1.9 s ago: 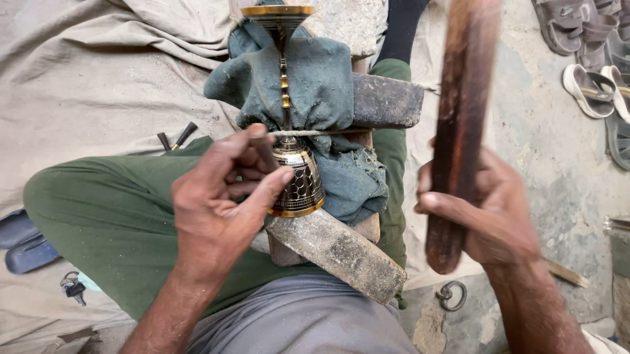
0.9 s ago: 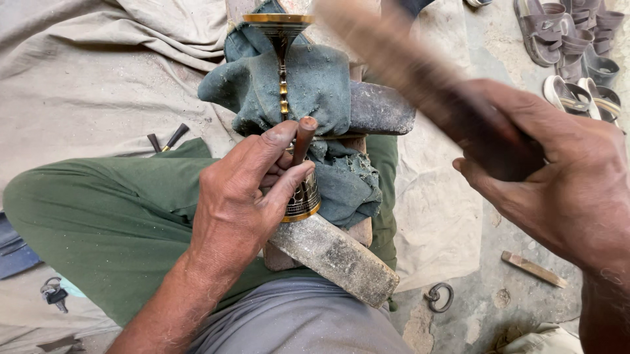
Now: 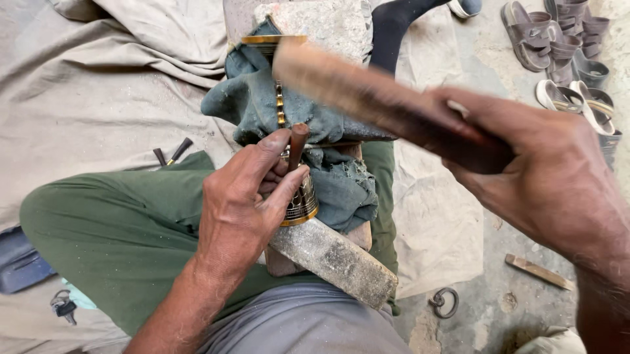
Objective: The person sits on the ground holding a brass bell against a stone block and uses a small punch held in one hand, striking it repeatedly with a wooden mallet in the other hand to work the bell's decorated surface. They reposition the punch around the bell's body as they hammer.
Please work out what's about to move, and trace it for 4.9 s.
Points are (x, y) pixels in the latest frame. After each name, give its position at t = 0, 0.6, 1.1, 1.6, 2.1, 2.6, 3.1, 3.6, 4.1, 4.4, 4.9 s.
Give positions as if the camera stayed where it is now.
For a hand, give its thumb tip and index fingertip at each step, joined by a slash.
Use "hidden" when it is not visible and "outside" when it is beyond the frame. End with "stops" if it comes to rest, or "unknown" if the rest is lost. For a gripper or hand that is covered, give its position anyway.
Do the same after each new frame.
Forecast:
wooden mallet stick: (394, 108) (432, 80) (450, 77) (419, 103) (415, 138) (546, 144) (406, 90) (399, 109) (396, 87) (422, 92) (372, 107)
small brown metal punch: (296, 149) (290, 153) (294, 156) (297, 157) (300, 163) (278, 139) (303, 146) (305, 147) (308, 146) stops
left hand: (305, 174)/(290, 131) (301, 173)/(282, 134) (303, 177)/(292, 135) (304, 178)/(295, 136) (303, 183)/(295, 145) (289, 164)/(277, 124) (308, 173)/(297, 126) (310, 176)/(302, 131) (311, 180)/(301, 134) (314, 174)/(303, 124) (314, 176)/(303, 130)
right hand: (452, 158)/(447, 98) (431, 157)/(437, 80) (436, 152)/(445, 95) (468, 164)/(469, 133) (459, 187)/(475, 136) (504, 162)/(556, 69) (456, 156)/(455, 88) (449, 159)/(442, 97) (430, 158)/(428, 96) (435, 157)/(434, 84) (419, 153)/(410, 89)

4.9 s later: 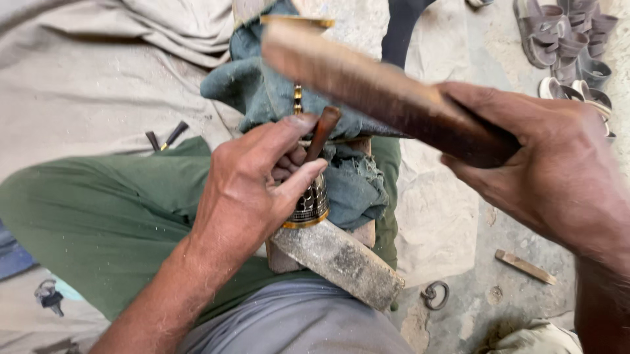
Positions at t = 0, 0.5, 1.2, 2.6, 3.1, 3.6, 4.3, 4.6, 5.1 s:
wooden mallet stick: (392, 98) (426, 88) (507, 64) (469, 87) (584, 76) (583, 104) (490, 57) (472, 77) (504, 59)
small brown metal punch: (322, 136) (322, 135) (316, 134) (320, 137) (325, 132) (304, 121) (322, 133) (326, 130) (327, 133)
left hand: (324, 170)/(316, 120) (321, 168)/(315, 117) (318, 167)/(312, 114) (324, 171)/(318, 117) (324, 168)/(319, 118) (316, 155)/(301, 118) (322, 170)/(314, 115) (323, 169)/(316, 119) (325, 168)/(321, 115)
right hand: (439, 151)/(437, 81) (454, 151)/(462, 82) (478, 155)/(496, 108) (481, 165)/(475, 109) (499, 161)/(493, 109) (505, 153)/(556, 48) (483, 148)/(490, 77) (482, 142)/(468, 93) (483, 138)/(485, 97)

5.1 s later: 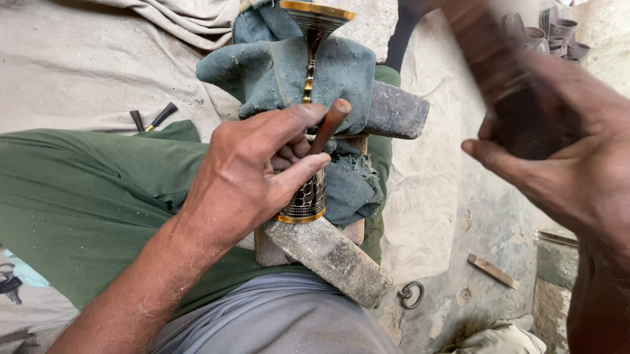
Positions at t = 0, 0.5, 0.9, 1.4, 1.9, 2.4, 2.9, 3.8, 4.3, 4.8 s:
wooden mallet stick: (502, 71) (439, 124) (519, 76) (450, 103) (455, 124) (541, 98) (581, 73) (449, 124) (572, 72) (541, 66)
small brown metal punch: (329, 128) (327, 132) (328, 127) (327, 126) (330, 128) (316, 129) (317, 118) (325, 126) (315, 127) (312, 120)
left hand: (324, 164)/(324, 109) (325, 164)/(321, 113) (322, 164)/(321, 109) (323, 163)/(321, 104) (324, 164)/(325, 106) (317, 161)/(321, 105) (318, 156)/(315, 100) (318, 160)/(319, 107) (322, 165)/(320, 110) (321, 160)/(310, 112)
right hand: (477, 146)/(481, 106) (485, 163)/(487, 118) (485, 163)/(504, 118) (482, 161)/(497, 115) (489, 175)/(488, 126) (499, 175)/(517, 121) (491, 138)/(508, 73) (488, 168)/(497, 109) (506, 159)/(528, 122) (496, 126)/(524, 79)

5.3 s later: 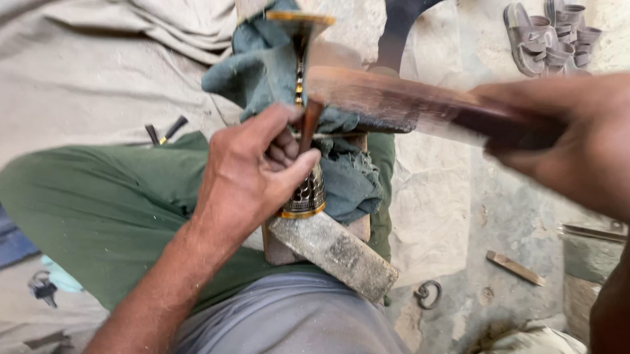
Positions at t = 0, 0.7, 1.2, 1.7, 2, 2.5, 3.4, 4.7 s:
wooden mallet stick: (433, 106) (383, 191) (361, 183) (424, 213) (474, 250) (563, 196) (381, 116) (402, 106)
small brown metal punch: (309, 126) (384, 193) (432, 303) (376, 317) (294, 213) (278, 156) (277, 174) (302, 149)
left hand: (314, 160)/(302, 128) (393, 234)/(397, 185) (433, 317)/(433, 294) (372, 337)/(382, 304) (306, 230)/(303, 199) (294, 177)/(278, 132) (300, 182)/(276, 159) (310, 175)/(296, 137)
right hand: (480, 132)/(498, 91) (368, 200)/(369, 179) (348, 203)/(349, 186) (411, 213)/(406, 196) (462, 258)/(451, 228) (532, 266)/(536, 215) (475, 136)/(456, 84) (486, 121)/(472, 80)

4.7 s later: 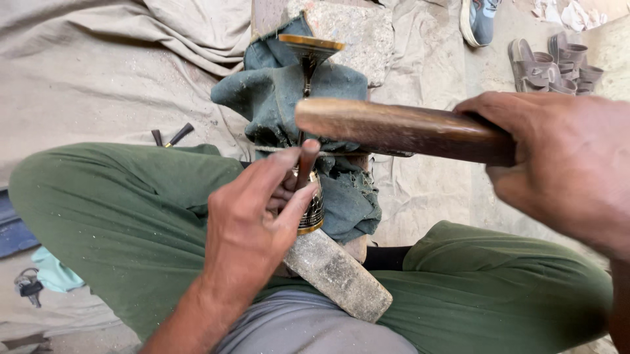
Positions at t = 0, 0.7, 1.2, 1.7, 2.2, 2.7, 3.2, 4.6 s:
wooden mallet stick: (406, 131) (389, 206) (517, 245) (461, 175) (454, 209) (502, 204) (447, 224) (494, 191)
small brown metal punch: (305, 165) (260, 141) (301, 183) (319, 191) (333, 195) (337, 198) (333, 202) (332, 192)
left hand: (312, 192)/(300, 153) (286, 156)/(269, 127) (307, 209)/(305, 166) (316, 217)/(325, 176) (325, 219)/(342, 182) (325, 219)/(346, 182) (324, 221)/(350, 189) (321, 216)/(342, 184)
right hand: (487, 151)/(475, 111) (352, 262)/(361, 223) (438, 296)/(467, 220) (444, 243)/(478, 222) (464, 259)/(488, 242) (455, 249)/(483, 238) (467, 270)/(485, 254) (451, 242)/(482, 221)

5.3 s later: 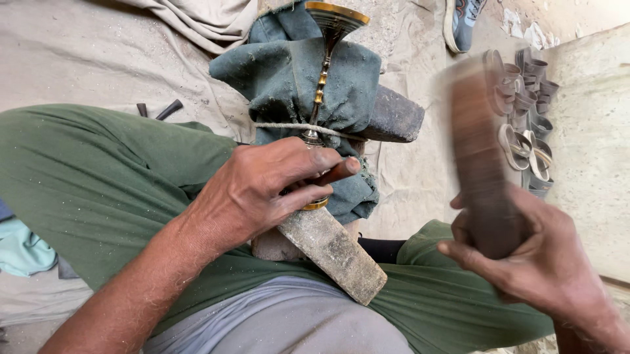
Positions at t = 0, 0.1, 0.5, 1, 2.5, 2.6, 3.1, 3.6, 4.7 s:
wooden mallet stick: (482, 162) (458, 179) (442, 198) (454, 209) (449, 183) (513, 169) (483, 145) (422, 122) (441, 116)
small brown metal punch: (337, 173) (341, 170) (344, 175) (347, 181) (294, 146) (294, 139) (323, 140) (326, 145) (329, 142)
left hand: (331, 192)/(338, 156) (328, 197)/(342, 158) (327, 199)/(347, 162) (332, 201)/(356, 166) (305, 175)/(300, 134) (305, 169)/(301, 130) (323, 170)/(328, 121) (325, 171)/(330, 127) (324, 167)/(330, 121)
right hand: (452, 256)/(462, 213) (451, 252)/(471, 224) (447, 256)/(475, 244) (445, 253)/(476, 244) (410, 240)/(415, 190) (469, 233)/(482, 170) (439, 214)/(452, 192) (452, 186)/(451, 155) (443, 185)/(451, 164)

